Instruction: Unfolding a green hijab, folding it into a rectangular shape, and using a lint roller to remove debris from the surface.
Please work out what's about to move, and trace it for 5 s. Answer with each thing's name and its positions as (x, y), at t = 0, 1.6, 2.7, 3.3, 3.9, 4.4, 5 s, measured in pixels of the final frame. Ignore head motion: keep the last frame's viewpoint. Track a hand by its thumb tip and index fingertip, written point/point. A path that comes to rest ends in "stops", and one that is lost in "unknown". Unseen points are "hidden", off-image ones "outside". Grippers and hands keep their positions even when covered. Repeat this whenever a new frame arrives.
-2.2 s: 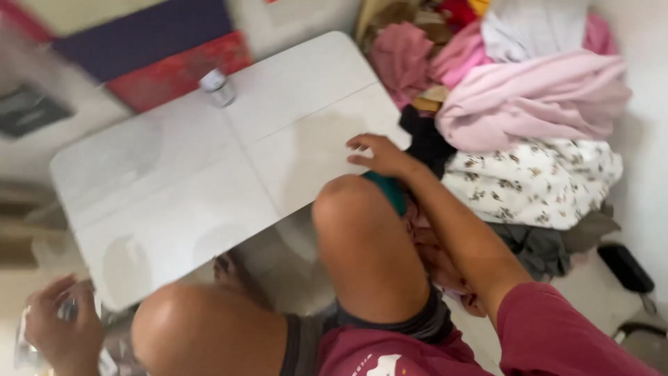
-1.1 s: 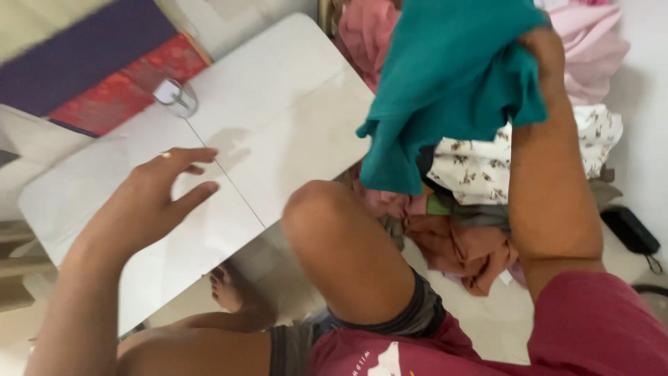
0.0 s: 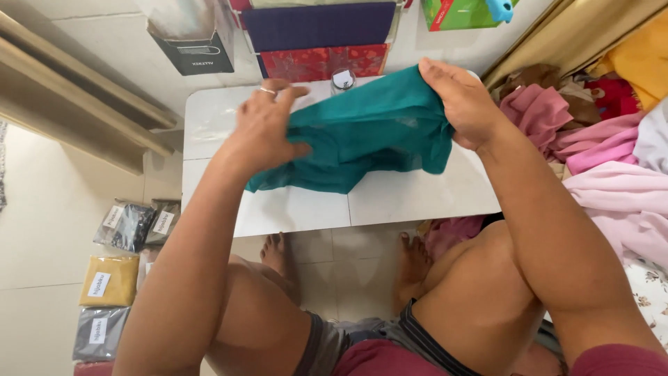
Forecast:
green hijab: (360, 131) (393, 140) (358, 169) (360, 168) (365, 172) (404, 143) (351, 182)
left hand: (301, 152)/(304, 90) (312, 129)/(303, 128) (364, 145)/(366, 126) (363, 117)/(366, 109) (375, 136)/(364, 128) (343, 139)/(327, 139) (356, 152)/(352, 142)
right hand: (428, 66)/(408, 71) (573, 65)/(577, 67) (391, 120)/(391, 117) (396, 130)/(398, 107) (398, 97)/(397, 98) (493, 41)/(495, 13) (375, 161)/(371, 107)

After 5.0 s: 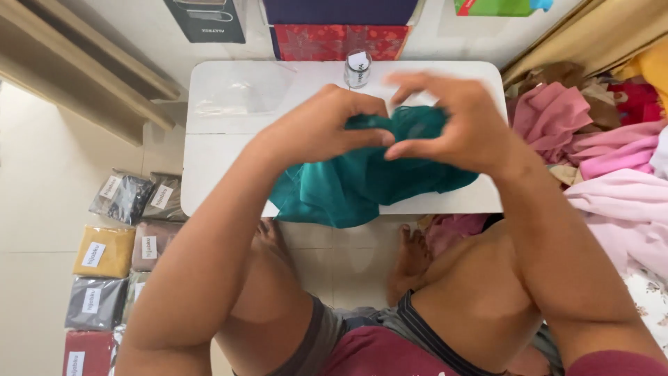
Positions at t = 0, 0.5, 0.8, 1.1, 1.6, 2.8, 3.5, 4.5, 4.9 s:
green hijab: (371, 172) (394, 148) (412, 129) (417, 113) (385, 151) (380, 140) (389, 135) (385, 137) (381, 140)
left hand: (380, 141)/(377, 130) (357, 138)/(343, 124) (324, 116)/(296, 106) (283, 92)/(263, 79) (377, 144)/(370, 152) (340, 80)/(337, 120) (339, 90)/(340, 107) (322, 51)/(325, 83) (307, 40)/(321, 49)
right hand: (399, 152)/(403, 94) (474, 100)/(476, 91) (557, 68)/(565, 54) (638, 42)/(626, 44) (395, 166)/(394, 89) (432, 143)/(446, 146) (449, 126)/(466, 133) (445, 126)/(448, 131) (439, 134)/(433, 134)

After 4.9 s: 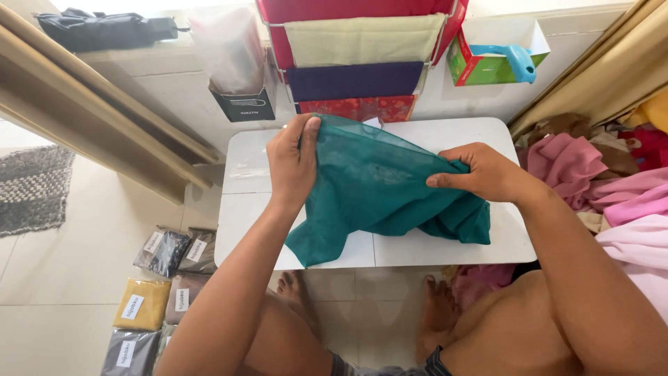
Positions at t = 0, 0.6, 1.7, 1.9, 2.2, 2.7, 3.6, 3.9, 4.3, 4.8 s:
green hijab: (381, 188) (382, 190) (389, 203) (386, 206) (386, 205) (388, 205) (389, 202) (397, 209) (390, 206) (390, 209)
left hand: (311, 116)/(323, 121) (312, 115)/(318, 124) (389, 179)/(386, 166) (388, 175)/(385, 163) (389, 176)/(381, 164) (394, 180)/(386, 169) (373, 140)/(370, 161) (391, 202)/(387, 183) (380, 173)/(378, 178) (378, 154)/(387, 163)
right hand: (435, 179)/(431, 180) (435, 181)/(431, 180) (395, 179)/(398, 173) (392, 179)/(394, 174) (396, 172)/(397, 171) (402, 172)/(402, 165) (397, 172)/(399, 168) (406, 172)/(405, 166) (409, 176)/(410, 167) (394, 181)/(402, 170)

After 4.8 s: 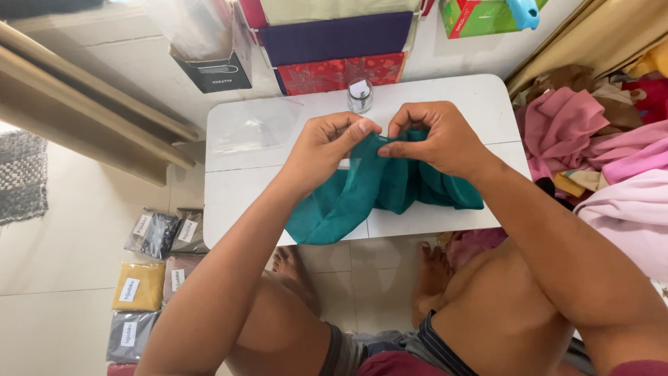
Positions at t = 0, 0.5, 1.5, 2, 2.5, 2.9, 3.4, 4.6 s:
green hijab: (381, 183) (381, 181) (384, 189) (381, 182) (385, 158) (370, 175) (371, 173) (365, 178)
left hand: (366, 124)/(377, 133) (366, 148)/(367, 140) (383, 160)/(387, 150) (349, 128)/(350, 121) (215, 100)/(217, 102) (352, 139)/(351, 139) (358, 144)/(357, 140) (346, 130)/(347, 129)
right hand: (385, 153)/(393, 141) (393, 160)/(406, 71) (405, 143)/(402, 138) (435, 115)/(433, 111) (573, 38)/(579, 41) (368, 149)/(369, 143) (372, 143)/(370, 137) (364, 162)/(348, 128)

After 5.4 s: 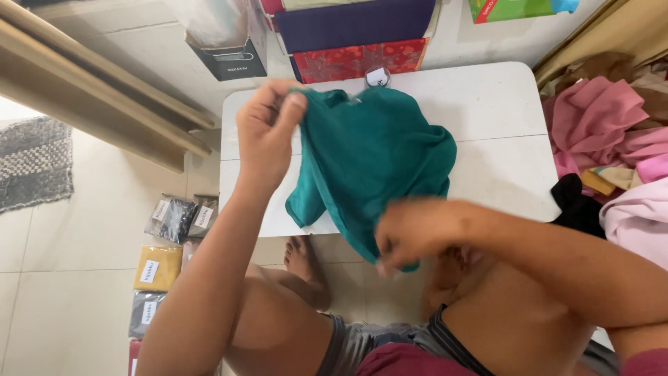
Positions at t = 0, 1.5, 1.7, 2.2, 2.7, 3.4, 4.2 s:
green hijab: (371, 162) (314, 158) (317, 162) (321, 202) (324, 175) (321, 175) (320, 171)
left hand: (302, 105)/(307, 100) (58, 110)/(70, 107) (78, 113)/(89, 112) (103, 116)/(114, 113) (95, 127)/(106, 125) (88, 127)/(98, 125) (78, 130)/(89, 124)
right hand: (382, 262)/(395, 248) (429, 160)/(445, 120) (456, 152)/(483, 124) (489, 240)/(489, 228) (475, 173)/(477, 165) (471, 168)/(471, 151) (468, 157)/(489, 141)

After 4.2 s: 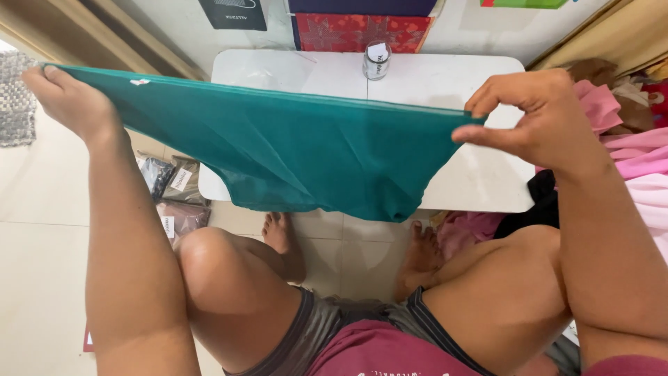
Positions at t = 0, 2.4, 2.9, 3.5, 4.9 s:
green hijab: (308, 144) hidden (364, 43) (378, 147) (362, 151)

